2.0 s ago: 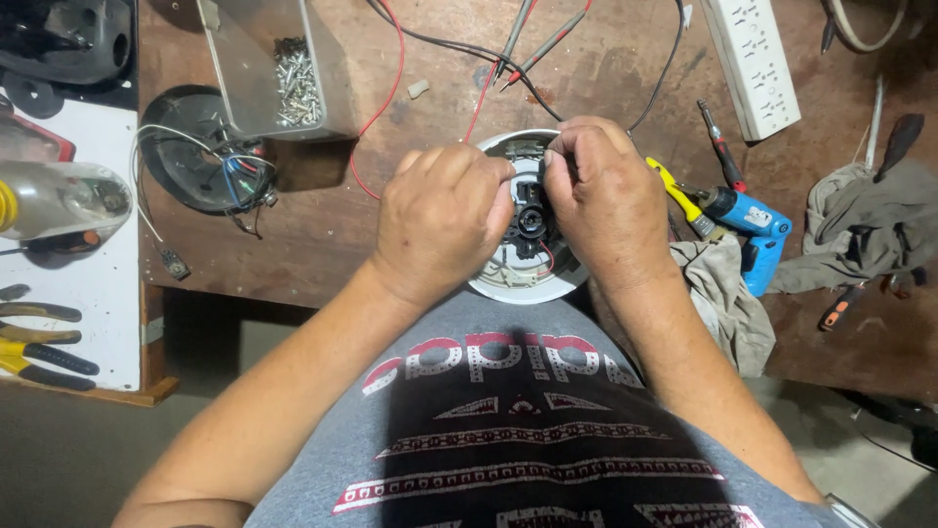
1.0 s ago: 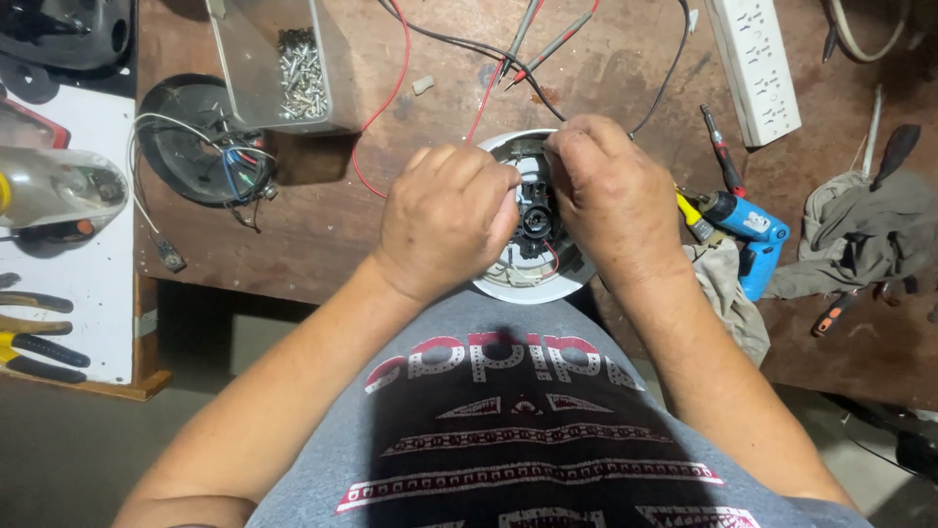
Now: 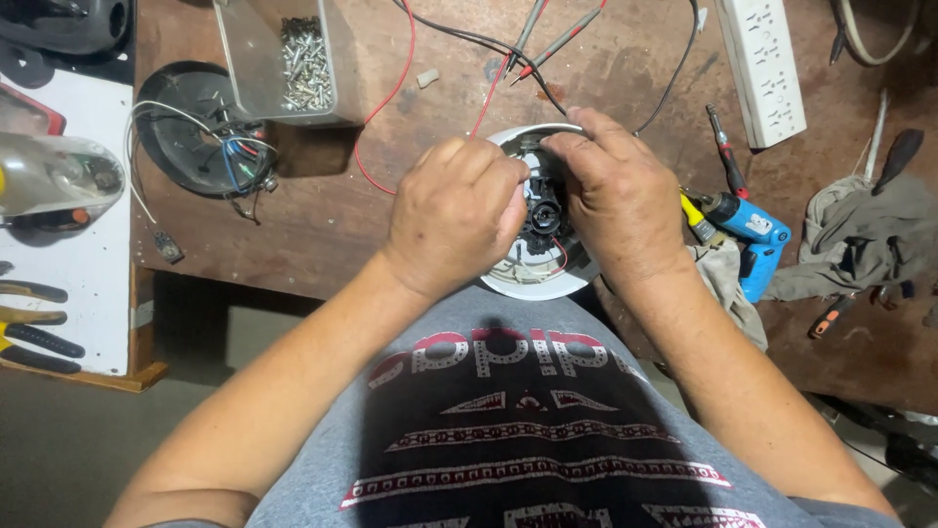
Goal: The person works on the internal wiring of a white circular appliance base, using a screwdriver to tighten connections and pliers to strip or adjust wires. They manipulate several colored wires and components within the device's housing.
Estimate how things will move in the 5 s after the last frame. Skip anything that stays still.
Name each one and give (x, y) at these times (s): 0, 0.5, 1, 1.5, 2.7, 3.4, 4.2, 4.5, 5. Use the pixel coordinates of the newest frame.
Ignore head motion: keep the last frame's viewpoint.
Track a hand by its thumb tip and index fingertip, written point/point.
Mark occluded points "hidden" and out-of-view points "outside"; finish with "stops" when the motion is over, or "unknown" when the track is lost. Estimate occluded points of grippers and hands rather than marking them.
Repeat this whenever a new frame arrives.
left hand: (519, 177)/(517, 175) (511, 183)/(514, 179) (514, 185)/(512, 184) (517, 186)/(515, 185) (483, 178)/(486, 195) (486, 182)/(482, 190) (469, 199)/(483, 188) (476, 188)/(486, 183) (508, 162)/(496, 185)
right hand: (571, 150)/(551, 147) (559, 150)/(566, 106) (548, 149)/(539, 135) (547, 146)/(539, 137) (527, 155)/(532, 144) (533, 162)/(535, 160) (518, 167)/(518, 157) stops

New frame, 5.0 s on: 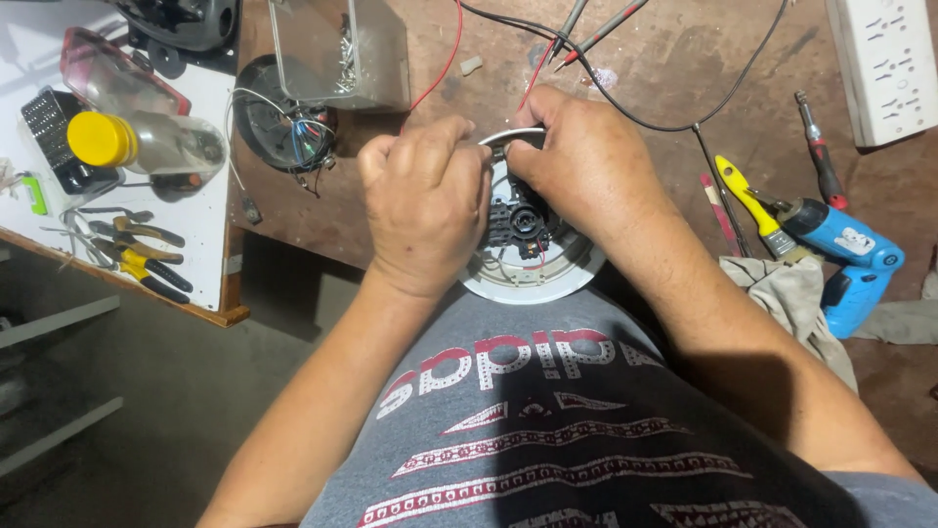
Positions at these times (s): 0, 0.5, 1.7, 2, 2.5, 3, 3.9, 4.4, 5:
white circular appliance base: (528, 216) (527, 217) (530, 212) (532, 211) (534, 213) (528, 218) (519, 221) (506, 213) (495, 205)
orange and black screwdriver: (934, 390) (934, 390) (934, 390) (934, 390) (934, 390) (934, 390) (934, 390) (934, 390) outside
left hand: (484, 142)/(473, 165) (474, 162)/(470, 177) (469, 178)/(493, 154) (477, 178)/(502, 150) (494, 180)/(501, 155) (488, 179)/(496, 168) (485, 179)/(493, 161) (476, 172)/(483, 156) unknown
right hand: (521, 152)/(528, 142) (522, 154)/(529, 143) (523, 150)/(529, 146) (524, 148)/(530, 142) (521, 151)/(537, 147) (802, 181)/(802, 169) (734, 300)/(727, 299) (744, 334)/(738, 330) outside

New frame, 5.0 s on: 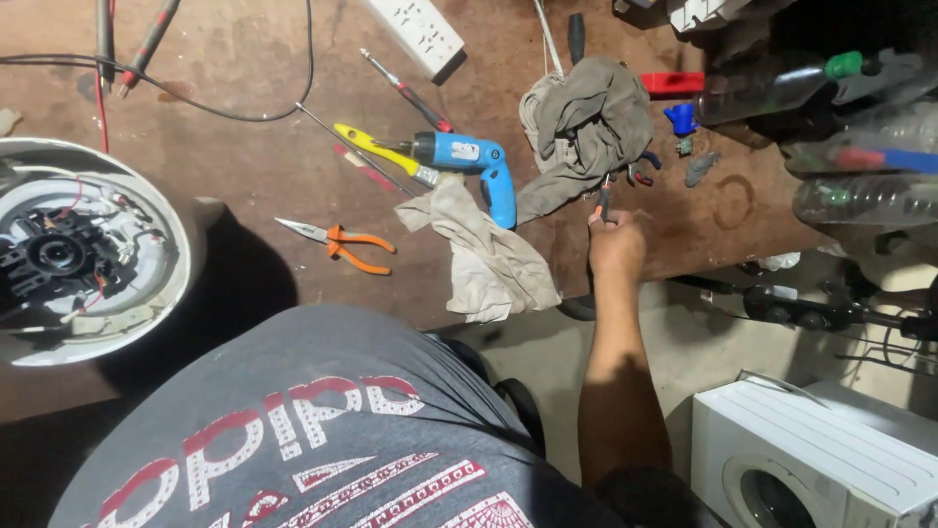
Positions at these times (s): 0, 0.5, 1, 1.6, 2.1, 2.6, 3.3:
white circular appliance base: (73, 261) (64, 259) (127, 253) (56, 262) (58, 260) (11, 260) (33, 256)
orange and black screwdriver: (605, 205) (550, 242) (112, 166) (108, 149) (102, 157) (91, 164) (87, 168)
right hand: (590, 223)/(606, 221) (555, 258)/(556, 248) (31, 187)/(123, 132) (23, 134)/(86, 114) (16, 146)/(75, 128) (8, 152)/(57, 134) (7, 155)/(58, 143)

